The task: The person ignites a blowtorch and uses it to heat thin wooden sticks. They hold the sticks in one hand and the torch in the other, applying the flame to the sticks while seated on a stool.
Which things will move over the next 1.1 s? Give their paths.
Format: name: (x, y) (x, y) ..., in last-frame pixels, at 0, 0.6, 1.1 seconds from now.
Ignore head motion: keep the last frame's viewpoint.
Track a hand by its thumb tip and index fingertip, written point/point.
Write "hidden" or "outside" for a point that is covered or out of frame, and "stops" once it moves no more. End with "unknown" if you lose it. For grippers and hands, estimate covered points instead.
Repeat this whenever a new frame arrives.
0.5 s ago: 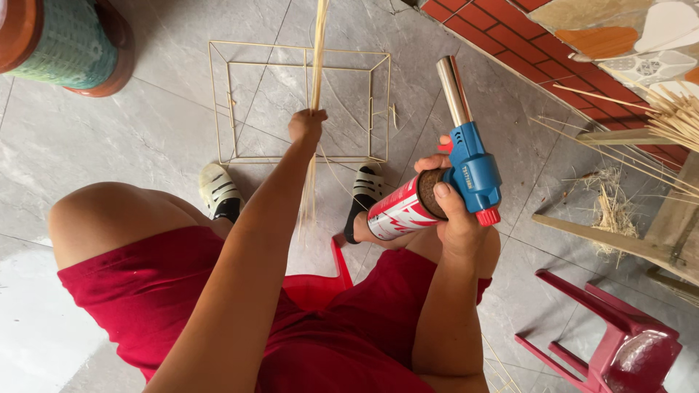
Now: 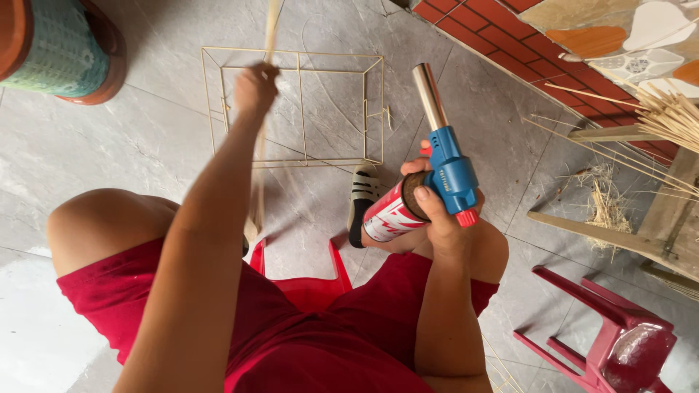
blue blowtorch with red gas canister: (426, 188) (405, 187) (409, 187)
bundle of thin wooden sticks: (264, 96) (321, 109) (321, 109)
left hand: (278, 74)/(280, 76) (295, 113)/(295, 114) (270, 124)/(251, 119)
right hand: (421, 191)/(432, 150) (398, 187)/(406, 151) (403, 189)/(410, 152)

